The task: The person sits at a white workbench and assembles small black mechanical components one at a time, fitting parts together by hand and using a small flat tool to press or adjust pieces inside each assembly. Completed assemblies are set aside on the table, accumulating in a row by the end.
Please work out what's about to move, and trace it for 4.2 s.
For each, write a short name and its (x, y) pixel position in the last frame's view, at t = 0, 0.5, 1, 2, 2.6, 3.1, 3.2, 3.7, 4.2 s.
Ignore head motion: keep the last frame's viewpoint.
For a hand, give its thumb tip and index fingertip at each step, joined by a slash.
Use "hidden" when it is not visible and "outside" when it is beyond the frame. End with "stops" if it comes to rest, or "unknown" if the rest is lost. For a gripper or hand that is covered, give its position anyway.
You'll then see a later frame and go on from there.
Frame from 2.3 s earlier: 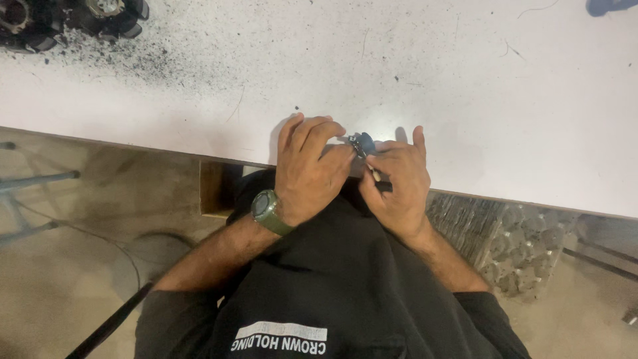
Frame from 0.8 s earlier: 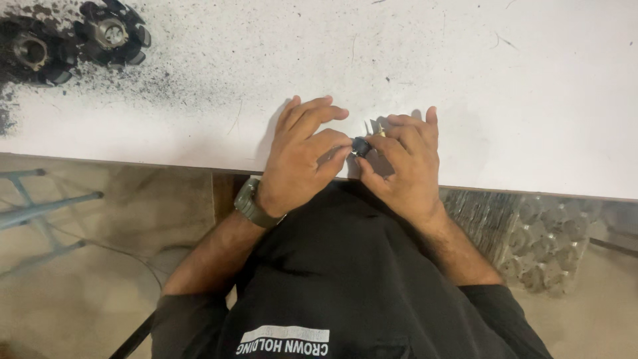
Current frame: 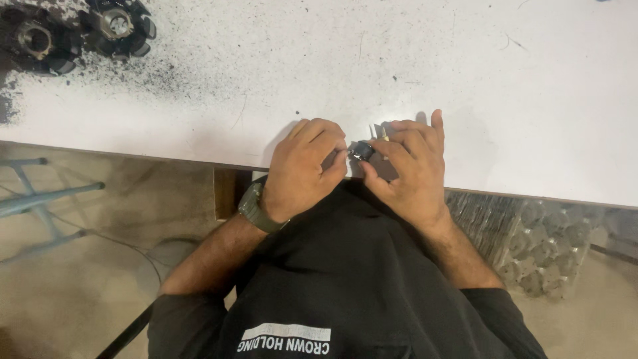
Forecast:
small blade tool with taped handle: (384, 134) (374, 177) (458, 125) (442, 115) (438, 130) (377, 156) (375, 158) (376, 163) (376, 163)
small black plastic part: (361, 151) (361, 154) (436, 83) hidden hidden hidden hidden hidden hidden
black round stator core with metal hub: (118, 27) (118, 27) (118, 27) (166, 34) (342, 132) (350, 143) stops
left hand: (343, 154)/(341, 147) (350, 159)/(342, 155) (343, 147)/(344, 144) (203, 57)/outside (369, 156)/(350, 92) (350, 142)/(349, 131) (350, 145)/(348, 134) (349, 149)/(349, 140) (354, 151)/(349, 146)
right hand: (367, 165)/(374, 145) (367, 172)/(372, 165) (446, 115)/(451, 107) (442, 119)/(447, 106) (432, 139)/(452, 129) (370, 157)/(378, 147) (369, 157)/(377, 149) (371, 161)/(375, 154) (371, 161)/(375, 154)

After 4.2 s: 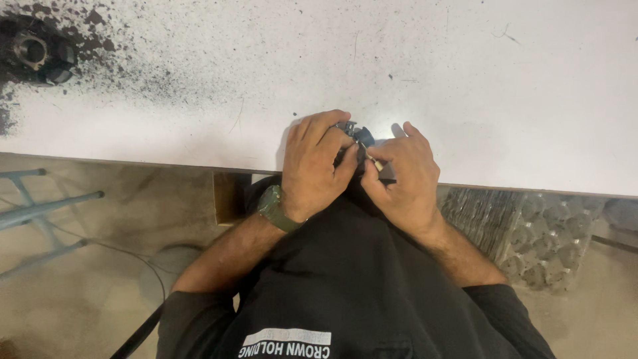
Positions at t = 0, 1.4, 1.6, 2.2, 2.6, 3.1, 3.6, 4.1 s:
small blade tool with taped handle: (375, 162) (384, 154) (382, 153) (381, 151) (373, 162) (370, 163) (439, 124) (501, 105)
black round stator core with metal hub: (348, 148) (350, 151) (348, 151) (349, 155) (351, 155) (348, 155) (422, 131) (481, 111)
black round stator core with metal hub: (34, 50) (34, 50) (34, 50) (34, 50) (34, 50) (34, 50) (109, 58) (263, 93)
left hand: (352, 151)/(348, 145) (346, 136)/(350, 125) (338, 147)/(342, 133) (348, 150)/(352, 136) (341, 145)/(341, 127) (334, 149)/(337, 137) (165, 69)/(43, 27) (290, 109)/(229, 34)
right hand: (370, 160)/(374, 152) (377, 150)/(382, 144) (376, 151)/(381, 143) (374, 149)/(378, 143) (365, 158)/(370, 152) (361, 159)/(366, 152) (435, 127)/(445, 125) (500, 122)/(508, 115)

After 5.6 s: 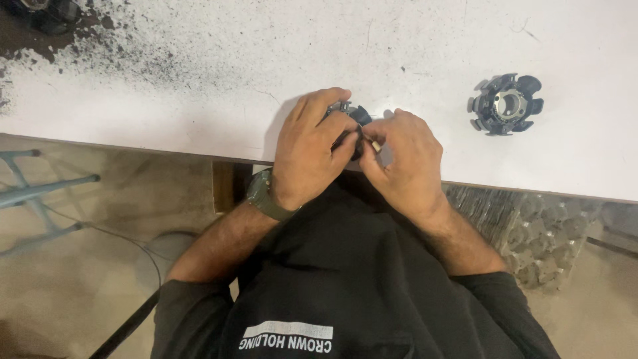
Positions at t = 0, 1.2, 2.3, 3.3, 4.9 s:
small blade tool with taped handle: (372, 143) (384, 140) (380, 142) (366, 150) (483, 127)
black round stator core with metal hub: (348, 131) (347, 137) (347, 139) (350, 143) (464, 123)
black round stator core with metal hub: (42, 7) (42, 7) (42, 7) (42, 7) (67, 2)
left hand: (351, 136)/(348, 126) (344, 124)/(341, 111) (342, 140)/(346, 129) (334, 141)/(332, 133) outside
right hand: (367, 143)/(370, 132) (379, 135)/(384, 128) (372, 138)/(379, 129) (361, 149)/(363, 143) (481, 128)/(486, 128)

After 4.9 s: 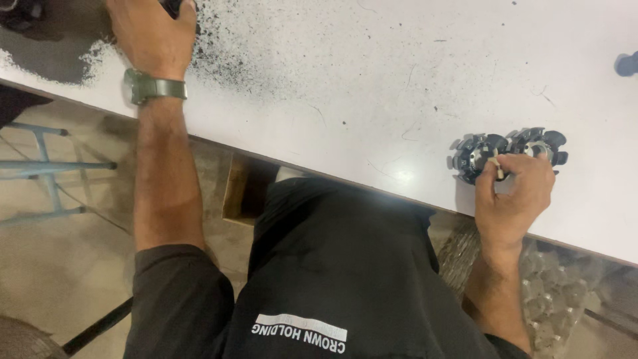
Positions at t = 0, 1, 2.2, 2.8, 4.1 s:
small blade tool with taped handle: (496, 166) (424, 166) (410, 173) (413, 177) (422, 167)
black round stator core with metal hub: (480, 160) (549, 133) stops
black round stator core with metal hub: (171, 8) (407, 155) (401, 151) (400, 155) (404, 157)
left hand: (201, 9)/outside (384, 162)/(379, 155) (392, 166)/(393, 157) (388, 159)/(387, 153) (388, 156)/(388, 139)
right hand: (494, 167)/(499, 166) (415, 162)/(425, 154) (406, 171)/(413, 164) (407, 174)/(414, 166) (414, 165)/(423, 157)

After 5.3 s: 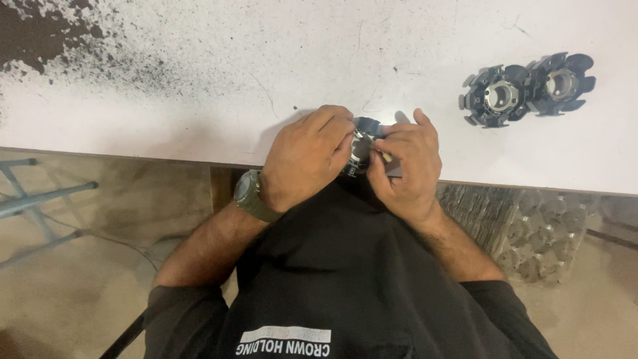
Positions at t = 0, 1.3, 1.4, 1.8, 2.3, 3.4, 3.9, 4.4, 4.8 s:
small blade tool with taped handle: (383, 154) (501, 103) (511, 98) (519, 96) (514, 97) (417, 150) (408, 148) (403, 153) (395, 153)
black round stator core with metal hub: (361, 147) (477, 106) (485, 102) (492, 100) (493, 99) (498, 97) stops
black round stator core with metal hub: hidden hidden hidden outside (225, 45) (375, 135) (368, 138) stops
black round stator core with metal hub: hidden hidden hidden (95, 1) (231, 54) stops
right hand: (375, 150)/(380, 145) (496, 111)/(507, 110) (504, 106)/(516, 105) (514, 104)/(528, 100) (509, 101)/(521, 98) (414, 153)/(428, 142) (399, 145)/(409, 134) (394, 152)/(405, 141) (388, 150)/(396, 139)

